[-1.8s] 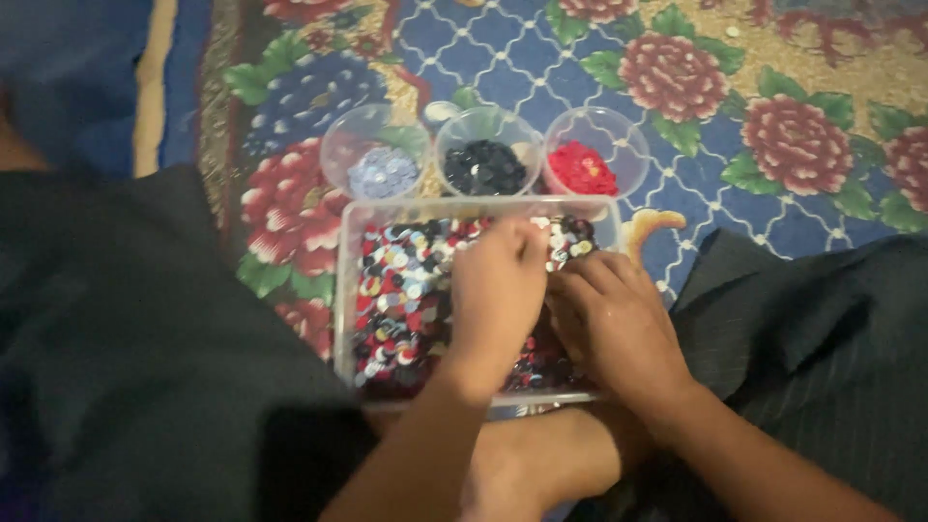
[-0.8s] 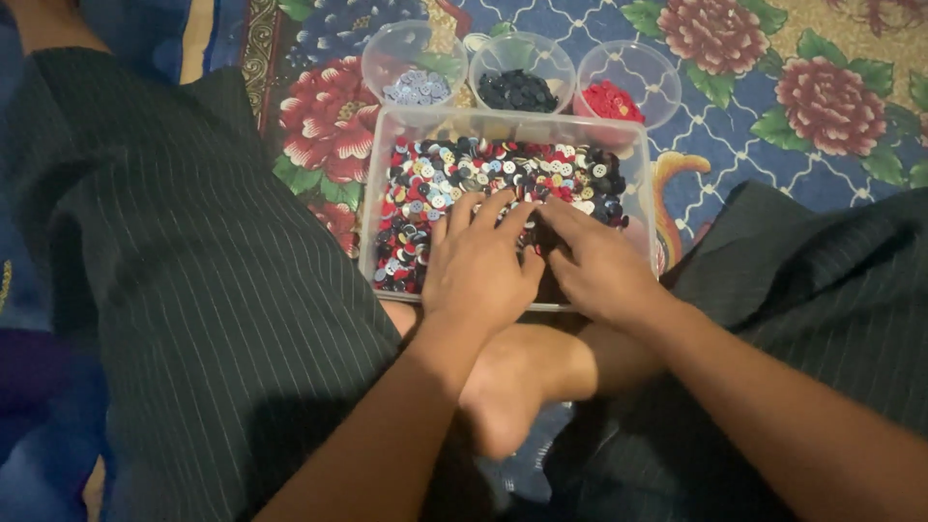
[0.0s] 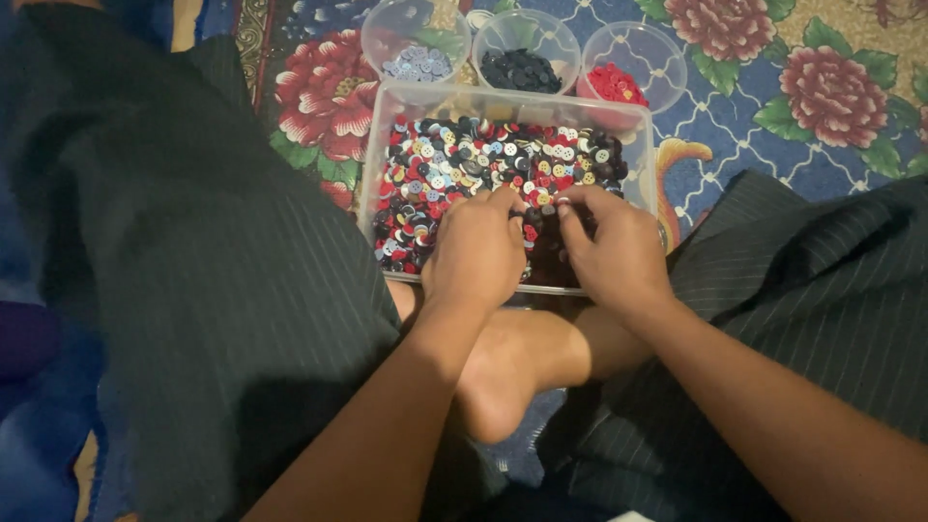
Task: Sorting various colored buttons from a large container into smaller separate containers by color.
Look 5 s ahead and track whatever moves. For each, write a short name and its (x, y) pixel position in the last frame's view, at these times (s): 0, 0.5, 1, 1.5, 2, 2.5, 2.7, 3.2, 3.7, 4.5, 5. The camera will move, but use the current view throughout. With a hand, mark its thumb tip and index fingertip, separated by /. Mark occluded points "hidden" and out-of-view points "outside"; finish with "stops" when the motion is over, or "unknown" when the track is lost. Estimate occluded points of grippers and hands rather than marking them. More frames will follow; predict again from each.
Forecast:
left hand: (513, 222)/(518, 219) (530, 222)/(517, 231) (522, 229)/(519, 229) (518, 233)/(525, 232) (514, 230)/(521, 231) (525, 240)/(526, 239) (512, 228)/(520, 240) (513, 223)/(517, 226) (506, 219)/(520, 227) (506, 192)/(512, 199) (499, 197)/(508, 198)
right hand: (566, 215)/(558, 204) (562, 212)/(558, 204) (556, 214)/(555, 206) (551, 227)/(542, 214) (584, 227)/(578, 174) (555, 230)/(545, 215) (560, 219)/(557, 204) (571, 211)/(557, 195) (595, 198)/(583, 174) (588, 207)/(573, 187) (585, 206)/(572, 183)

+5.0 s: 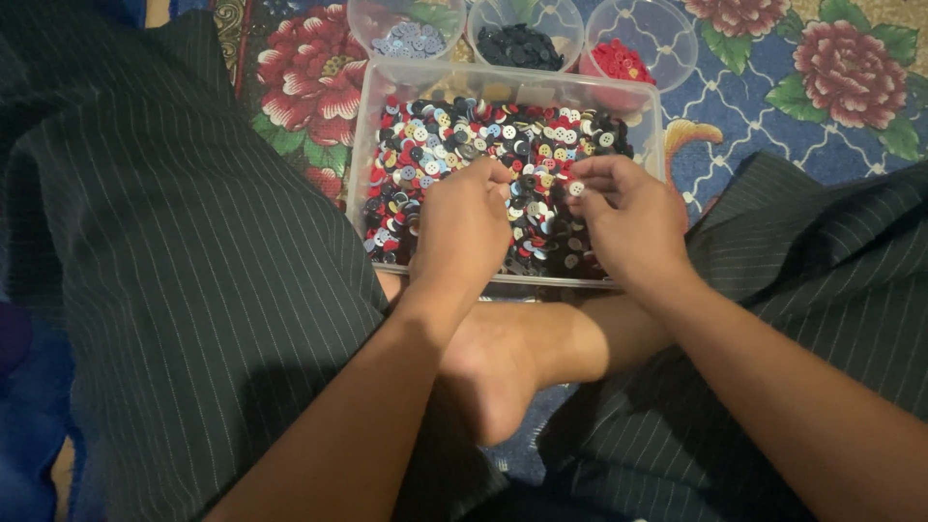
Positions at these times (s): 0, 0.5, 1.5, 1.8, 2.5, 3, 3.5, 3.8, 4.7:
left hand: (496, 187)/(505, 189) (491, 208)/(508, 193) (487, 198)/(510, 198) (515, 223)/(518, 215) (500, 212)/(502, 207) (495, 184)/(503, 185) (513, 200)/(515, 179) (519, 197)/(513, 195) (502, 180)/(517, 185)
right hand: (586, 197)/(573, 173) (564, 212)/(548, 210) (566, 223)/(527, 187) (590, 202)/(565, 187) (557, 207)/(565, 204) (535, 215)/(533, 197) (543, 223)/(549, 215) (569, 196)/(574, 194) (567, 193)/(586, 189)

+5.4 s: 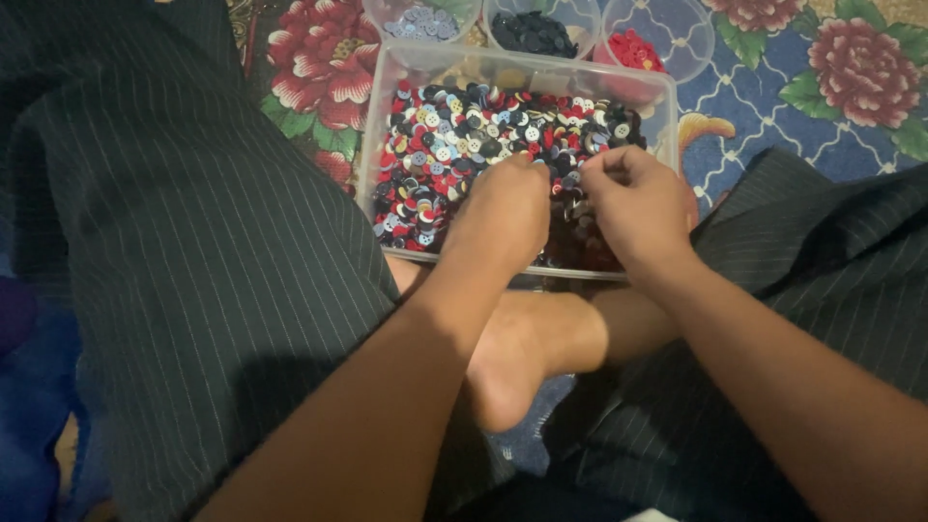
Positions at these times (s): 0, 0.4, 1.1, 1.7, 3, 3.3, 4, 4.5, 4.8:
left hand: (535, 201)/(533, 195) (513, 180)/(506, 178) (531, 201)/(522, 202) (530, 234)/(513, 216) (469, 137)/(489, 154) (490, 153)/(498, 155) (518, 167)/(512, 177) (509, 212)/(522, 205) (522, 219)/(523, 216)
right hand: (586, 177)/(580, 175) (557, 215)/(560, 204) (550, 188)/(550, 171) (552, 208)/(552, 195) (529, 245)/(541, 225) (552, 195)/(561, 199) (549, 222)/(553, 216) (553, 230)/(555, 213) (557, 225)/(564, 216)

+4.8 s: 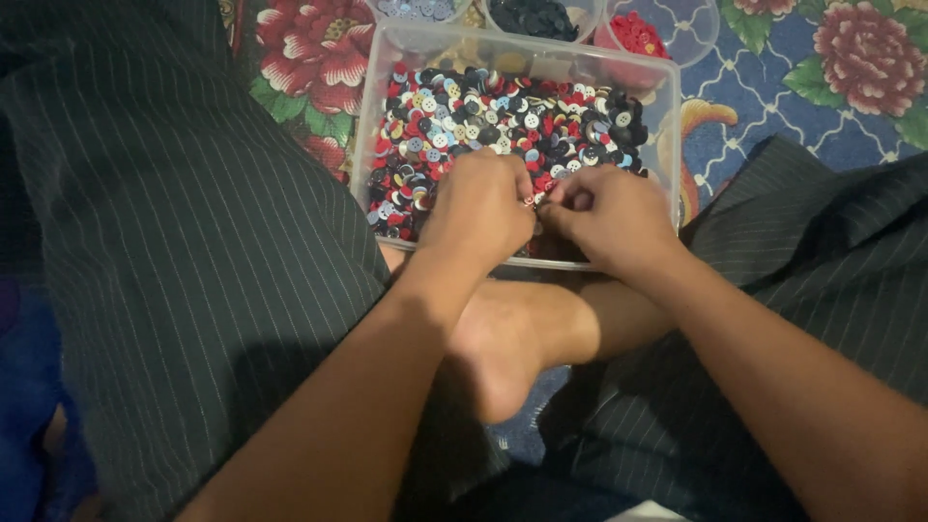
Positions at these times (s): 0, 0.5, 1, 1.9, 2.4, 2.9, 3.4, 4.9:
handful of black buttons: hidden (619, 162) (604, 192) (613, 176) (603, 190) (605, 190) (551, 199) hidden
left hand: (519, 208)/(520, 205) (520, 203)/(516, 201) (507, 139)/(502, 162) (486, 115)/(473, 125) (539, 205)/(521, 197) (505, 197)/(500, 205) (494, 148)/(486, 199) (451, 124)/(481, 149)
right hand: (555, 214)/(561, 205) (596, 153)/(595, 160) (592, 161)/(581, 165) (573, 168)/(577, 179) (582, 159)/(594, 165) (602, 166)/(576, 153) (533, 233)/(530, 203) (525, 195)/(530, 201)

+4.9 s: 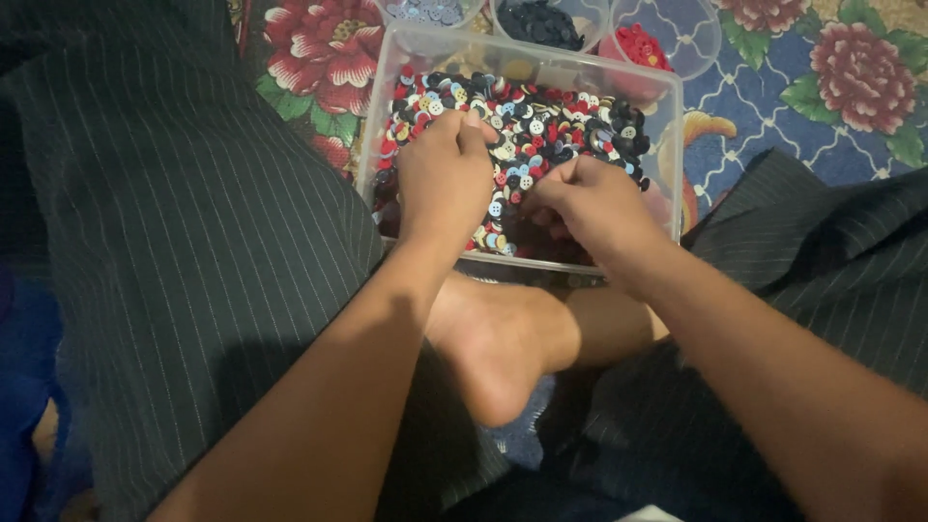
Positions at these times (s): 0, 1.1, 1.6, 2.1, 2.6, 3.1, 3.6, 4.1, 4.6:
handful of black buttons: hidden (592, 196) (574, 176) (589, 163) outside (546, 9) stops
left hand: (464, 121)/(492, 147) (512, 177)/(500, 185) (502, 141)/(506, 161) (514, 135)/(494, 169) (511, 147)/(492, 175) (512, 133)/(493, 173) outside (531, 64)/(528, 50) (549, 143)/(498, 111)
right hand: (533, 195)/(537, 201) (572, 175)/(583, 171) (536, 190)/(545, 181) (557, 170)/(563, 170) (553, 18)/(563, 15) (586, 9)/(579, 6) (568, 196)/(561, 182) (575, 191)/(568, 179) (585, 191)/(579, 156)

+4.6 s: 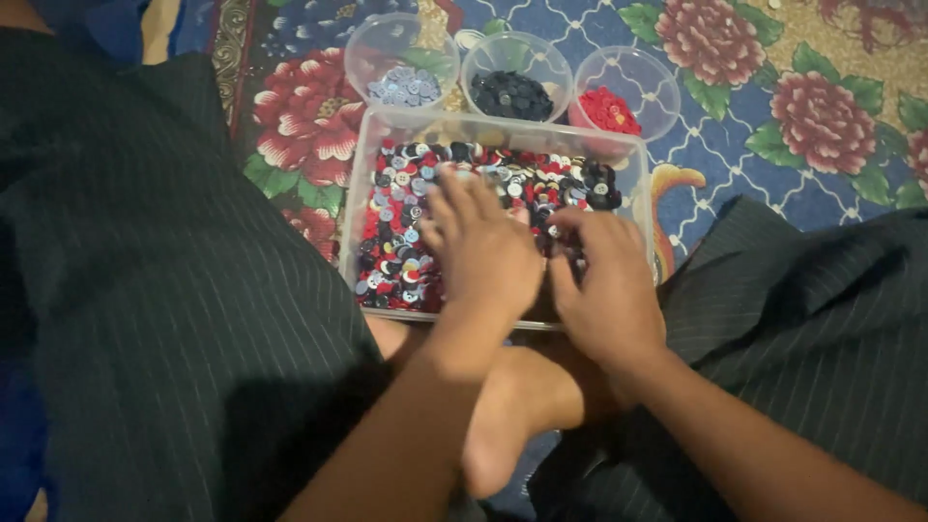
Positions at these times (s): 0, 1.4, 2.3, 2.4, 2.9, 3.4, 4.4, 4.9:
left hand: (523, 211)/(474, 181) (490, 204)/(497, 200) (455, 202)/(465, 182) (446, 207)/(458, 181) (479, 223)/(475, 215) (475, 227)/(481, 235) (477, 212)/(464, 196) (452, 200)/(449, 209)
right hand: (558, 260)/(551, 227) (573, 231)/(575, 222) (541, 240)/(536, 231) (562, 224)/(552, 219) (584, 221)/(578, 211) (495, 218)/(487, 213) (550, 215)/(548, 213) (532, 211)/(529, 207)

